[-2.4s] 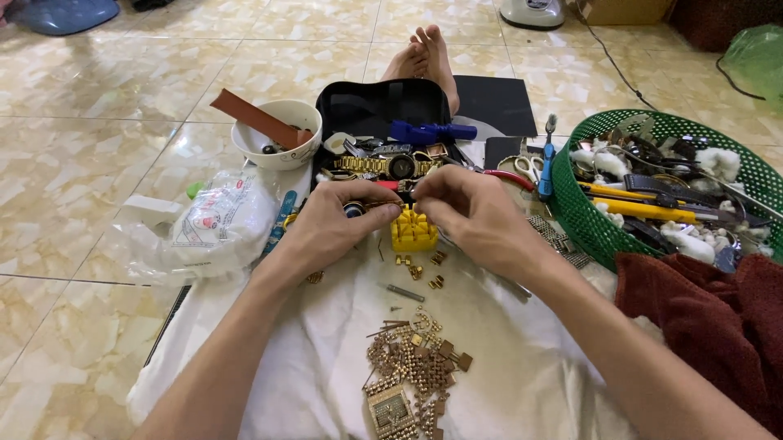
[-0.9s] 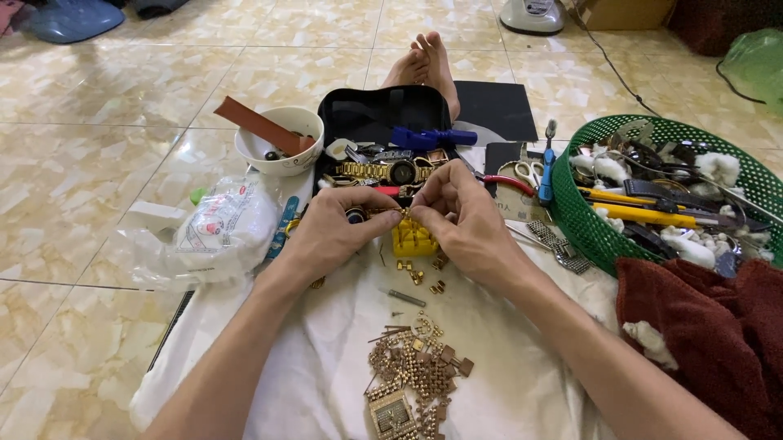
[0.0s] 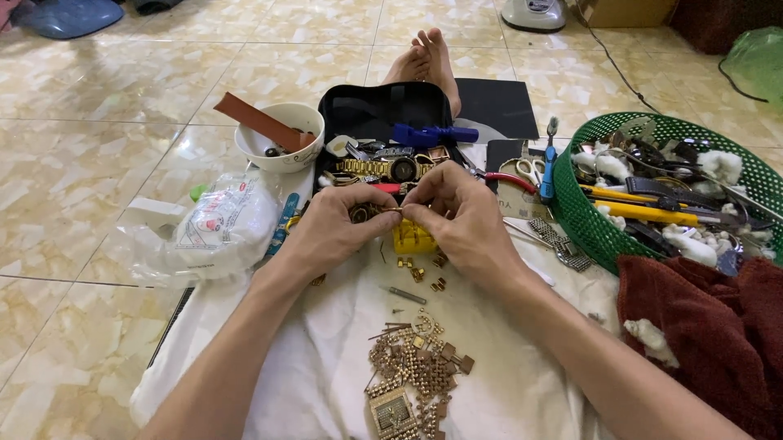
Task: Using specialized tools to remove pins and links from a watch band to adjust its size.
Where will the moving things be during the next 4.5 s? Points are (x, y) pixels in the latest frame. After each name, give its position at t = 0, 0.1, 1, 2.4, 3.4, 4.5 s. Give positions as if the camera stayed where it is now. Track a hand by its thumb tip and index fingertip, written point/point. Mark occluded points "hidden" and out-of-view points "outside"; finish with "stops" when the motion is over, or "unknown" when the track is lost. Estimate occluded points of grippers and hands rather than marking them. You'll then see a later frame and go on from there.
gold watch with blue dial: (361, 214) (362, 214) (334, 195) (355, 208) (366, 217) (364, 213)
left hand: (396, 215)/(397, 211) (396, 217)/(397, 212) (368, 194)/(372, 189) (386, 210)/(388, 207) (398, 222)/(396, 216) (395, 219)/(396, 208)
right hand: (409, 214)/(412, 197) (407, 213)/(411, 198) (355, 246)/(362, 246) (422, 214)/(402, 204) (406, 212)/(394, 200) (411, 218)/(399, 200)

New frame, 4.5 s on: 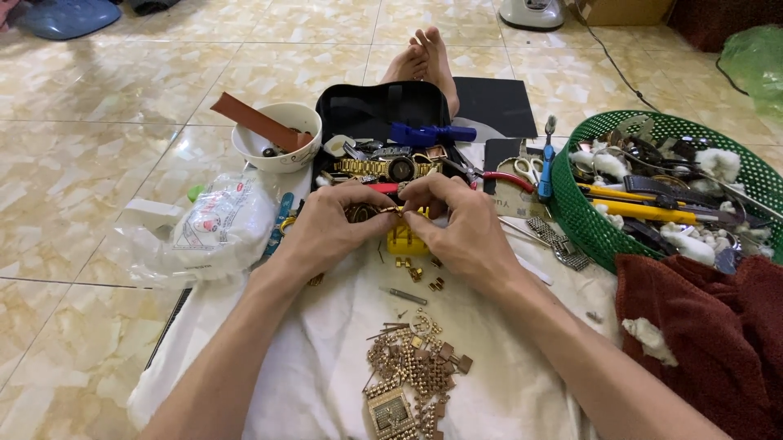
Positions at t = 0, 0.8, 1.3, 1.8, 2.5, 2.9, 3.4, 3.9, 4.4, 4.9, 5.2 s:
small metal hammer: (514, 229) (514, 229) (469, 203) (470, 190) (455, 188) (451, 188) (447, 202) (451, 185) (449, 202) (455, 186) (449, 197)
right hand: (409, 218)/(397, 200) (416, 209)/(400, 195) (478, 213)/(482, 214) (480, 199)/(479, 196) (473, 200)/(460, 193) (481, 194)/(464, 185) (464, 204)/(451, 197) (482, 196)/(466, 188) (470, 205)/(455, 203) (483, 199)/(469, 191) (474, 211)/(459, 206)

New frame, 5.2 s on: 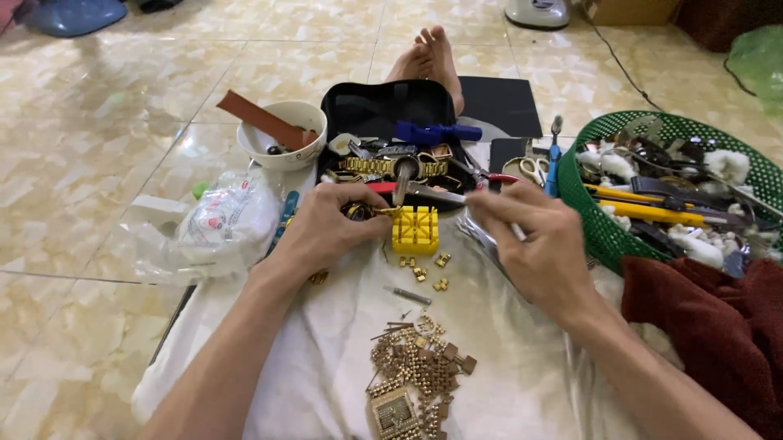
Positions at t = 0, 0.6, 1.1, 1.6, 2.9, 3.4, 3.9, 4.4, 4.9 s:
gold watch with blue dial: (357, 211) (358, 210) (358, 210) (358, 207) (361, 201) (378, 191) (390, 192) (383, 201) (385, 204)
small metal hammer: (453, 197) (460, 181) (454, 205) (473, 201) (521, 229) stops
left hand: (389, 224)/(388, 210) (389, 222)/(387, 209) (388, 221)/(386, 208) (387, 212)/(391, 202) (340, 157)/(339, 169) (312, 150)/(343, 155) (298, 144)/(355, 160) (376, 174)/(372, 170) (391, 207)/(394, 199)
right hand: (477, 211)/(462, 206) (489, 198)/(473, 186) (471, 220)/(458, 209) (496, 212)/(484, 204) (364, 241)/(384, 218) (418, 205)/(417, 204) (439, 186)/(426, 182) (432, 193)/(421, 190) (427, 201)/(415, 184)

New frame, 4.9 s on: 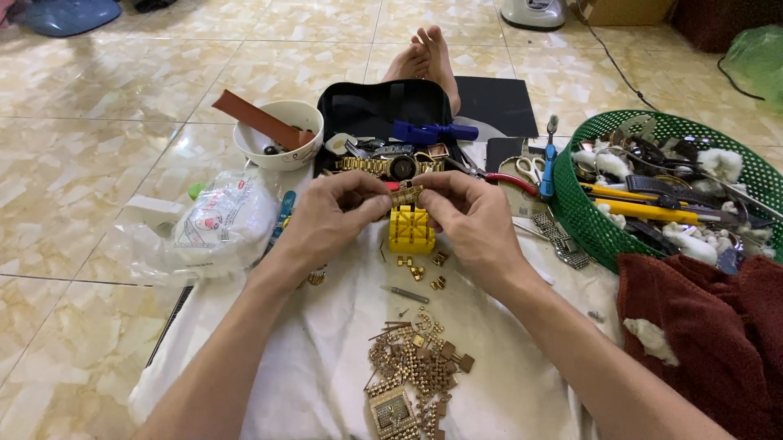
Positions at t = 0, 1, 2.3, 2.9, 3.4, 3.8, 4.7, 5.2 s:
gold watch with blue dial: (382, 202) (358, 220) (353, 202) (350, 199) (347, 204) (360, 209) stops
small gold band link: (439, 259) (439, 259) (439, 259) (439, 259) (439, 259) (429, 255) (440, 246) (408, 205)
left hand: (388, 205)/(391, 197) (370, 171)/(372, 180) (318, 157)/(343, 157) (327, 167)/(338, 160) (361, 175)/(367, 167) (406, 214)/(408, 191) (395, 215)/(402, 203) (399, 213)/(401, 201)
right hand: (424, 199)/(412, 182) (419, 232)/(406, 216) (389, 243)/(368, 218) (395, 254)/(371, 220) (435, 218)/(420, 204) (438, 258)/(429, 257) (449, 258)/(436, 244) (419, 209)/(409, 195)

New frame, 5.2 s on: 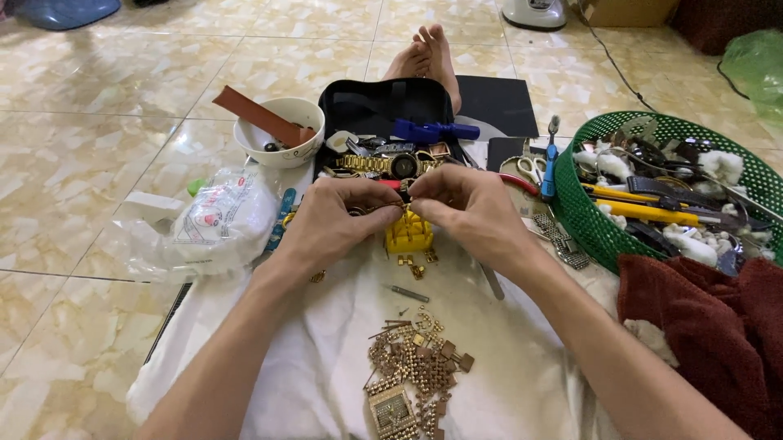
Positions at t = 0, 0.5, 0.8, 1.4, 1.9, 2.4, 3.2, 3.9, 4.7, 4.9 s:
right hand: (419, 209)/(409, 196) (416, 208)/(412, 185) (415, 210)/(413, 189) (414, 215)/(419, 195) (418, 217)/(414, 200) (418, 219)/(416, 203) (412, 239)/(408, 195) (414, 244)/(409, 196) (412, 261)/(409, 210) (417, 247)/(412, 205)

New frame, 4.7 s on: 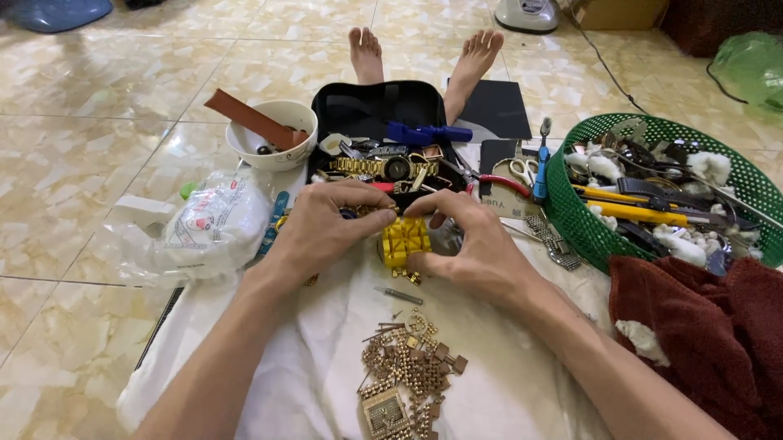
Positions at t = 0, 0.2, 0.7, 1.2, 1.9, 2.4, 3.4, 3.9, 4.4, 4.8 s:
gold watch with blue dial: (350, 213) (350, 209) (339, 216) (330, 212) (327, 214) (327, 213) (364, 217) stops
left hand: (393, 208)/(394, 205) (389, 208)/(390, 204) (370, 194)/(373, 191) (358, 175)/(366, 175) (360, 177)/(358, 174) (361, 176)/(361, 172) (396, 221)/(401, 217) (398, 221)/(402, 210) stops
right hand: (407, 262)/(404, 211) (412, 247)/(408, 205) (402, 256)/(400, 215) (363, 250)/(361, 233) (361, 236)/(358, 227) (359, 229)/(362, 219) (426, 206)/(412, 198) (412, 209)/(398, 202) stops

